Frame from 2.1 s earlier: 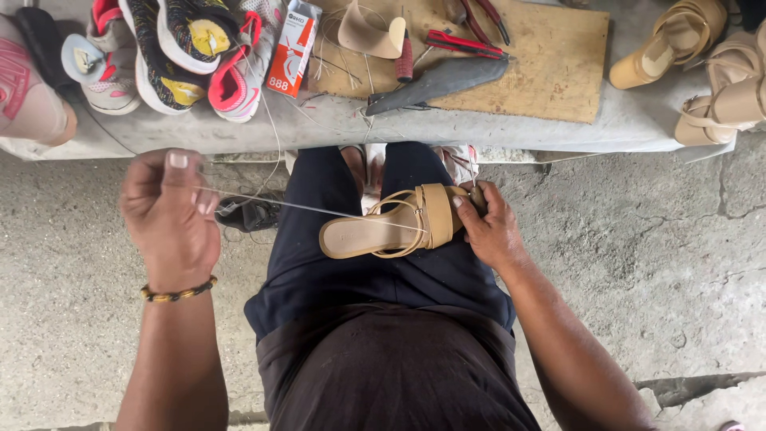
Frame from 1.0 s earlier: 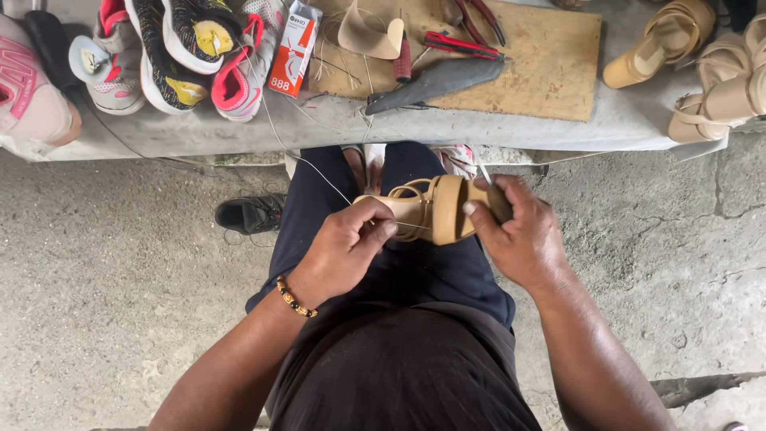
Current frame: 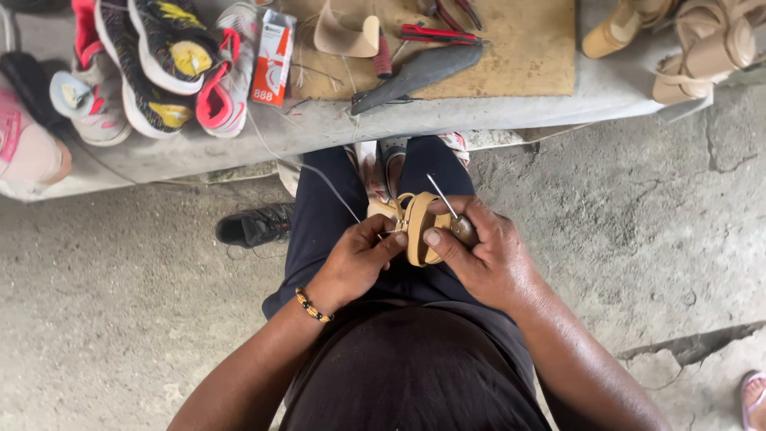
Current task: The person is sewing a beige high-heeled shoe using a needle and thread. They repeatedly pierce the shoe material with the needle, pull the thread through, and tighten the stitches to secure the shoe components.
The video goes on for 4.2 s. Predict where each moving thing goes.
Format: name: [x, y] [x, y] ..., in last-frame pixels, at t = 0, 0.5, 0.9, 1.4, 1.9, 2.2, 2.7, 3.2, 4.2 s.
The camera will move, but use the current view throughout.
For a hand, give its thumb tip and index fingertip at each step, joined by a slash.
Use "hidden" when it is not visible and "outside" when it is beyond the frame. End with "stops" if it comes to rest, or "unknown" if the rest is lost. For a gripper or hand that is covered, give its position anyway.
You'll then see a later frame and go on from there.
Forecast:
beige heeled sandal: [415, 229] [450, 228] [455, 212] [457, 217] [460, 227] [461, 234] stops
wooden-handled sewing awl: [456, 219] [504, 207] [495, 194] [501, 188] [495, 191] [494, 199] [497, 197] [498, 198] [506, 194]
left hand: [407, 236]/[404, 244] [432, 242]/[431, 215] [474, 233]/[460, 185] [446, 247]/[468, 196] [444, 208]/[457, 204] [449, 213]/[454, 212] [456, 209]/[467, 207] [465, 205]/[465, 203] [457, 209]/[463, 208]
right hand: [431, 234]/[433, 211] [484, 220]/[485, 202] [472, 210]/[473, 192] [477, 198]/[473, 180] [476, 202]/[474, 187] [472, 210]/[472, 195] [476, 209]/[474, 198] [473, 211]/[473, 199] [478, 203]/[476, 198]

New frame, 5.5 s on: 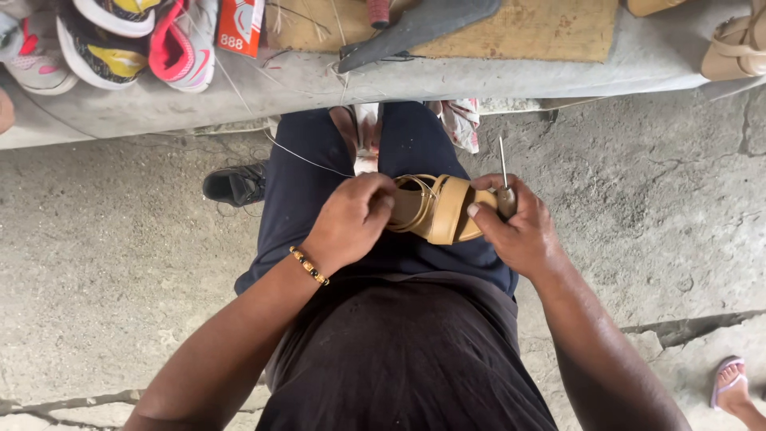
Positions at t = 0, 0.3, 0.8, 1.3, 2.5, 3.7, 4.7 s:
wooden-handled sewing awl: [505, 188] [498, 191] [487, 183] [502, 176] [480, 168] [467, 176] [462, 196]
left hand: [391, 199]/[397, 189] [417, 204]/[423, 188] [403, 200]/[406, 175] [419, 194]/[442, 162] [422, 189]/[435, 176] [427, 191]/[429, 192] [408, 215]/[405, 211]
right hand: [473, 211]/[475, 189] [470, 218]/[477, 187] [464, 206]/[479, 185] [479, 196]/[479, 176] [462, 186]/[484, 171] [464, 190]/[476, 168] [457, 212]/[468, 183]

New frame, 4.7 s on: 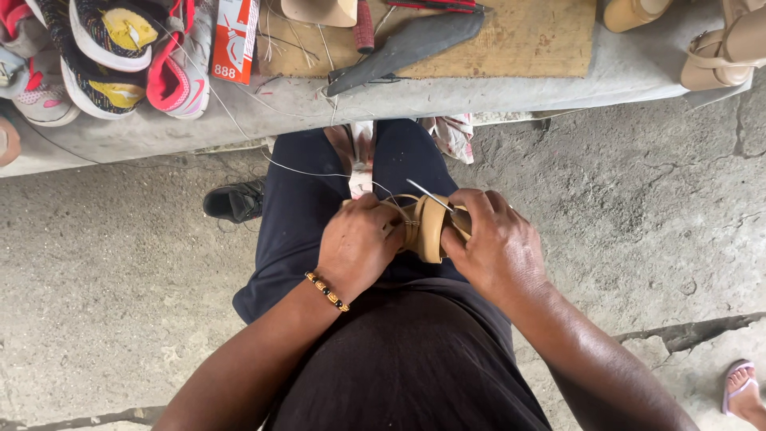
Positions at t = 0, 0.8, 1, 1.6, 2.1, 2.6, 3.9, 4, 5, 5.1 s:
wooden-handled sewing awl: [451, 210] [464, 217] [464, 216] [453, 202] [446, 197] [452, 200] [445, 195] [446, 199] [441, 194] [442, 190]
left hand: [401, 228]/[398, 224] [418, 230]/[415, 232] [438, 230]/[422, 229] [421, 217]/[411, 227] [436, 218]/[426, 224] [417, 217]/[412, 224] [410, 210]/[406, 215] [418, 211]/[410, 215] [397, 216]/[387, 227] [397, 213]/[386, 223]
right hand: [447, 225]/[456, 196] [452, 231]/[456, 212] [448, 225]/[453, 204] [446, 225]/[456, 196] [448, 215]/[457, 193] [453, 223]/[455, 195] [445, 213]/[455, 193] [453, 221]/[456, 194] [434, 210]/[434, 182] [433, 208]/[437, 179]

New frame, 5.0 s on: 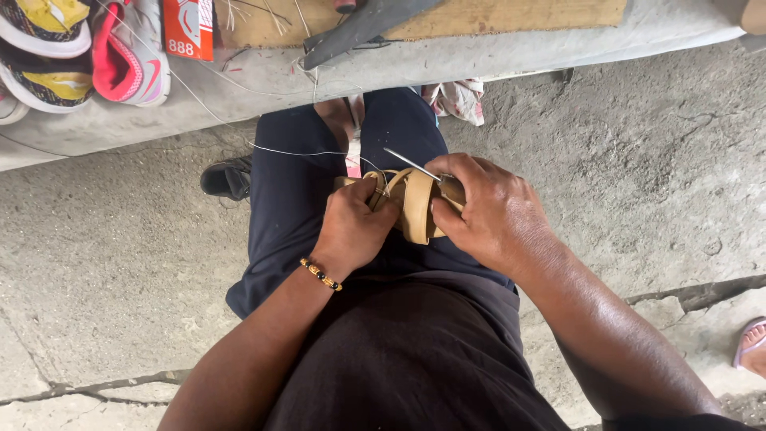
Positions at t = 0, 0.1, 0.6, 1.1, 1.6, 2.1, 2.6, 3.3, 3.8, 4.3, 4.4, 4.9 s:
beige heeled sandal: [413, 205] [413, 201] [427, 188] [420, 191] [419, 190] [424, 194] [428, 187] [424, 191] [419, 190] [417, 190] [416, 189] [398, 195]
wooden-handled sewing awl: [439, 180] [441, 175] [469, 143] [468, 153] [484, 141] [463, 169] [451, 170] [451, 176] [457, 161] [458, 165] [458, 163] [458, 154]
left hand: [393, 200]/[383, 212] [393, 196]/[383, 207] [419, 189]/[408, 206] [403, 196]/[396, 201] [382, 173]/[394, 175] [408, 197]/[411, 178] [417, 189]/[414, 179] [401, 192]/[400, 196] [352, 199]/[351, 208] [408, 207]/[380, 202] [395, 198]/[380, 203] [327, 217]/[326, 231]
right hand: [431, 198]/[431, 166] [431, 195]/[435, 162] [447, 178]/[453, 144] [442, 182]/[448, 152] [449, 178]/[460, 146] [441, 203]/[467, 150] [420, 199]/[463, 150] [439, 189]/[452, 149] [459, 173]/[455, 142] [453, 179]/[453, 142] [453, 178]/[455, 141] [449, 170]/[452, 135]

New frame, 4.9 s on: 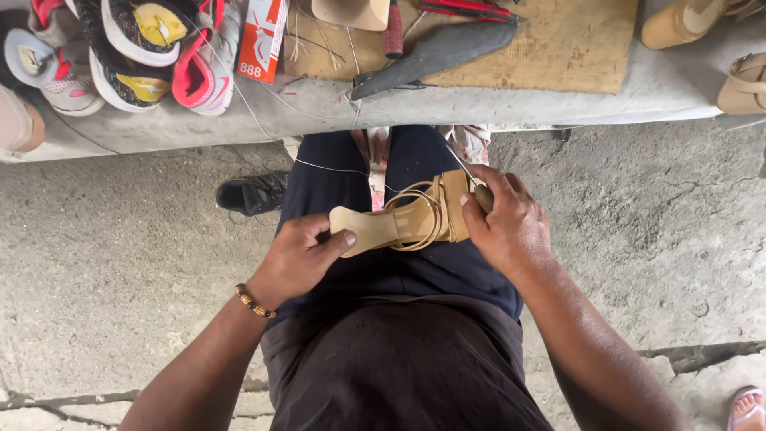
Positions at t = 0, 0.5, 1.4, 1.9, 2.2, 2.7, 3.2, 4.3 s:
beige heeled sandal: [419, 218] [409, 221] [439, 255] [414, 289] [431, 273] [415, 274] [414, 262] [417, 253]
wooden-handled sewing awl: [475, 187] [477, 183] [515, 287] [519, 274] [500, 280] [493, 291] [481, 282] [489, 251]
white sewing thread: [333, 169] [333, 169] [322, 176] [461, 282] [315, 206] [309, 201] [306, 200] [329, 176]
left hand: [353, 230]/[348, 244] [321, 249]/[320, 255] [405, 227]/[419, 245] [400, 254]/[386, 267] [407, 282]/[410, 264] [418, 286]/[421, 252] [406, 245]/[409, 241] [416, 191]/[425, 220]
right hand: [466, 200]/[471, 170] [468, 199]/[471, 167] [481, 281]/[492, 249] [479, 285]/[477, 259] [460, 301]/[466, 252] [449, 313]/[454, 270] [440, 322]/[457, 266] [439, 275]/[448, 266]

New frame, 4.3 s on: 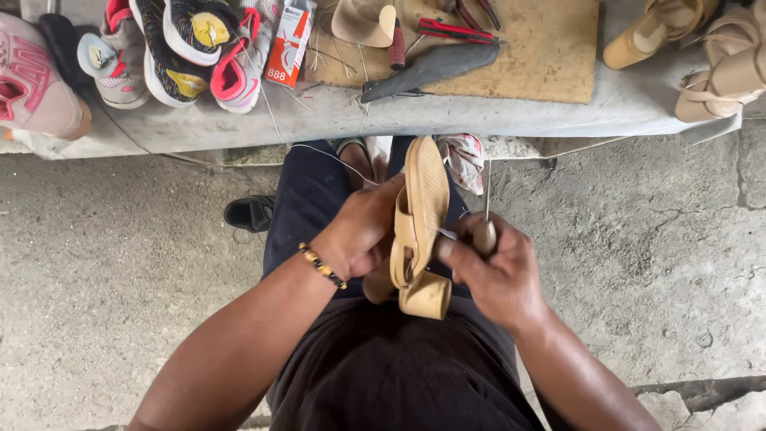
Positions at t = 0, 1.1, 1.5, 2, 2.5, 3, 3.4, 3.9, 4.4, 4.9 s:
beige heeled sandal: [420, 230] [424, 241] [427, 238] [424, 228] [435, 231] [443, 222] [445, 222] [448, 220] [444, 232] [437, 243]
wooden-handled sewing awl: [486, 223] [592, 192] [479, 227] [473, 223] [485, 218] [485, 218] [488, 214] [488, 211] [484, 211] [474, 219]
white sewing thread: [341, 164] [504, 201] [460, 232] [452, 204] [464, 211] [464, 213] [463, 207] [464, 204] [278, 114] [426, 210]
left hand: [419, 170]/[427, 202] [426, 226]/[412, 183] [436, 233]/[422, 202] [429, 232]/[422, 200] [449, 226]/[425, 210] [457, 225]/[449, 198] [459, 227]/[444, 201] [465, 223]/[450, 195] [437, 218]/[436, 212] [419, 211]/[422, 206]
right hand: [441, 245]/[449, 241] [561, 201]/[581, 178] [490, 244]/[474, 221] [479, 233]/[460, 209] [515, 243]/[481, 211] [512, 227]/[475, 212] [505, 220]/[471, 210] [501, 210]/[469, 203] [489, 215]/[475, 205] [484, 225]/[474, 220]

